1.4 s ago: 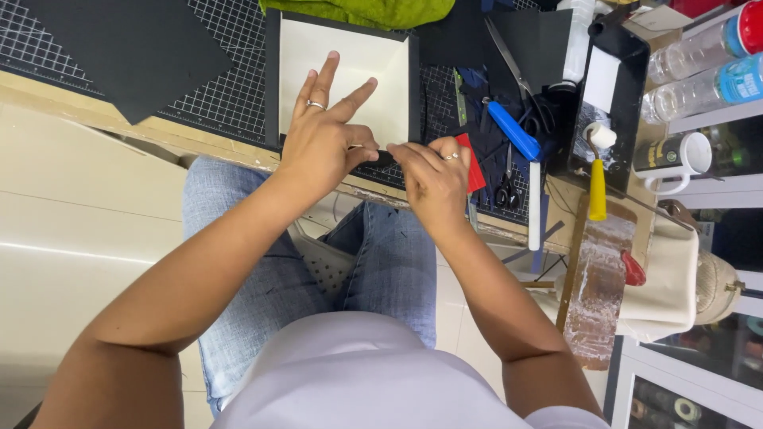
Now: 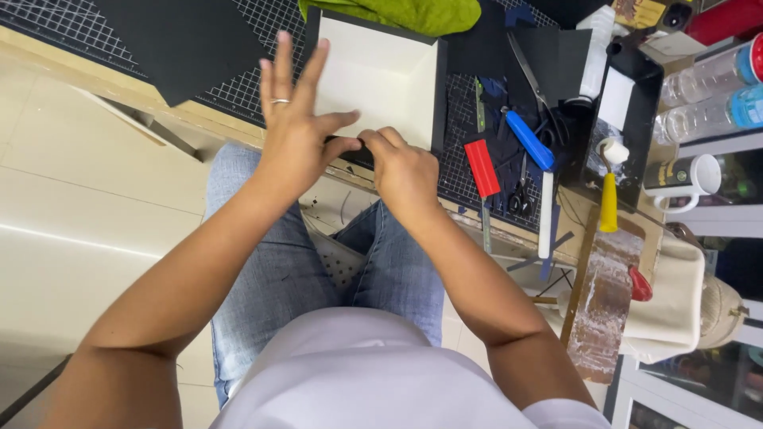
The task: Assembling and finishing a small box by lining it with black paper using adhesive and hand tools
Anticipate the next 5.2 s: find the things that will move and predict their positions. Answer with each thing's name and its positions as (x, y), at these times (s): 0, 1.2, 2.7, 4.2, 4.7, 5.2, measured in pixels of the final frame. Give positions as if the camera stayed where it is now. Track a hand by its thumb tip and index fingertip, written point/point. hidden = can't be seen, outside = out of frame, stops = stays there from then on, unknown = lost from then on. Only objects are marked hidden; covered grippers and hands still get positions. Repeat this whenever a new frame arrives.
white bone folder: (546, 214) (546, 214) (551, 201) (392, 179) (489, 126) (428, 160)
left hand: (366, 137)/(347, 133) (341, 134)/(313, 128) (345, 143)/(320, 127) (358, 36)/(343, 29) (358, 35)/(334, 29) unknown
right hand: (377, 143)/(362, 133) (353, 141)/(340, 119) (544, 206)/(560, 201) (409, 194)/(409, 163) (489, 156)/(492, 130) (429, 186)/(438, 159)

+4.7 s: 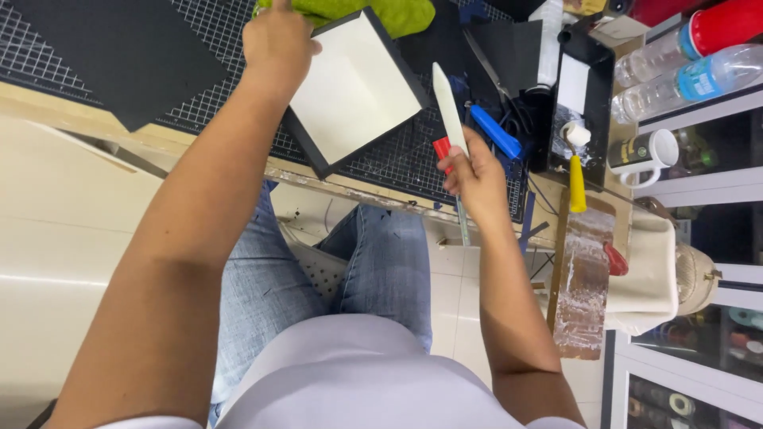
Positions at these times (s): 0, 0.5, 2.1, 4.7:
white bone folder: (451, 117) (397, 156) (382, 120) (340, 153)
right hand: (454, 147)/(454, 120) (401, 182)/(407, 154) (386, 149)/(390, 135) (353, 171)/(349, 145)

